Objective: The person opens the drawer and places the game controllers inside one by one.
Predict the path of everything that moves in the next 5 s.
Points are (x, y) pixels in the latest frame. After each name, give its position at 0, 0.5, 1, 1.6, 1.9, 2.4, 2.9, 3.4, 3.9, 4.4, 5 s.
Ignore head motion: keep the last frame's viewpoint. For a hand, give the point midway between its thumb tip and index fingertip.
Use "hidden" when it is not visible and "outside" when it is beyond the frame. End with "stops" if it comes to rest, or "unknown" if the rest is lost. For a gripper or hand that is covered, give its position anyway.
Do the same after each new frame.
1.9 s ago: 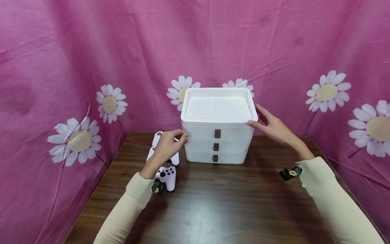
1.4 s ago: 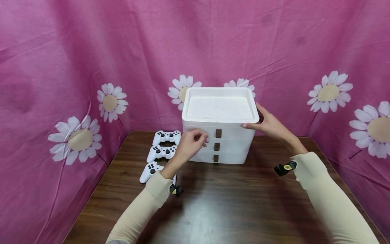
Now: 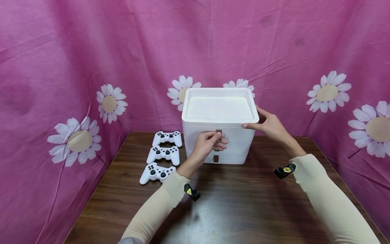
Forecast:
white plastic drawer with brown tab: (219, 133) (220, 136) (220, 143) (222, 154) (222, 159) stops
left hand: (228, 135) (228, 140) (228, 148) (230, 162) (231, 170) (226, 171) (197, 150) (175, 141) (168, 164) (165, 176) (167, 176)

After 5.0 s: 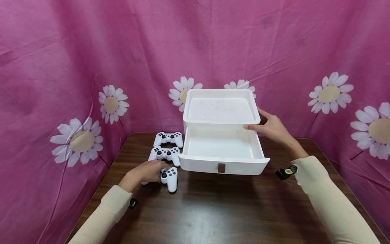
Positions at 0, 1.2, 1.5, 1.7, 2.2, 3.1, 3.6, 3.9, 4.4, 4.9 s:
white game controller: (161, 174) (154, 152) (154, 141) (156, 133) (174, 127) (211, 126) (224, 133) (224, 139) (222, 143) (222, 143)
left hand: (168, 177) (160, 153) (158, 141) (162, 134) (181, 128) (217, 128) (228, 134) (231, 141) (229, 146) (228, 145)

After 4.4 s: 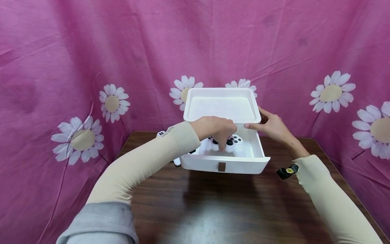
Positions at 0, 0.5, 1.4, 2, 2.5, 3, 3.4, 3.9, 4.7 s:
left hand: (229, 145) (229, 144) (226, 135) (219, 149) (221, 166) (221, 175) (225, 177) (233, 172) (234, 166)

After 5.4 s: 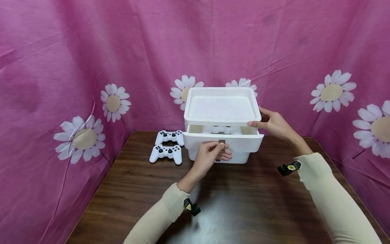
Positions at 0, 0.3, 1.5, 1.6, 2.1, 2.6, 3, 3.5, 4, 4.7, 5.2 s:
white plastic drawer with brown tab: (223, 141) (222, 136) (221, 132) stops
white plastic drawer with brown tab: hidden (222, 146) (222, 146) (222, 146) (222, 146) (220, 145) (221, 148) (221, 156) (221, 164) (222, 170) (222, 170)
left hand: (232, 146) (231, 140) (225, 143) (222, 146) (225, 152) (228, 148) (228, 153) (228, 163) (229, 173) (229, 181) (224, 181)

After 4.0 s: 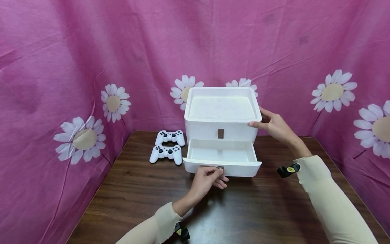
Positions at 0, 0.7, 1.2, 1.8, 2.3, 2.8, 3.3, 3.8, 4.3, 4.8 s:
left hand: (229, 173) (230, 182) (225, 182) (199, 160) (183, 142) (176, 139) (172, 148) (172, 154) (172, 156) (171, 149)

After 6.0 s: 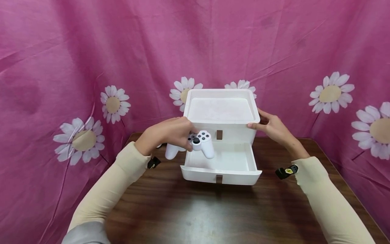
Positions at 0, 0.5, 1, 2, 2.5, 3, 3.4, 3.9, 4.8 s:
white game controller: (191, 142) (207, 146) (217, 154) stops
left hand: (195, 147) (213, 150) (223, 155) (223, 159) (225, 157) (222, 167) (220, 180) (221, 189) (228, 184)

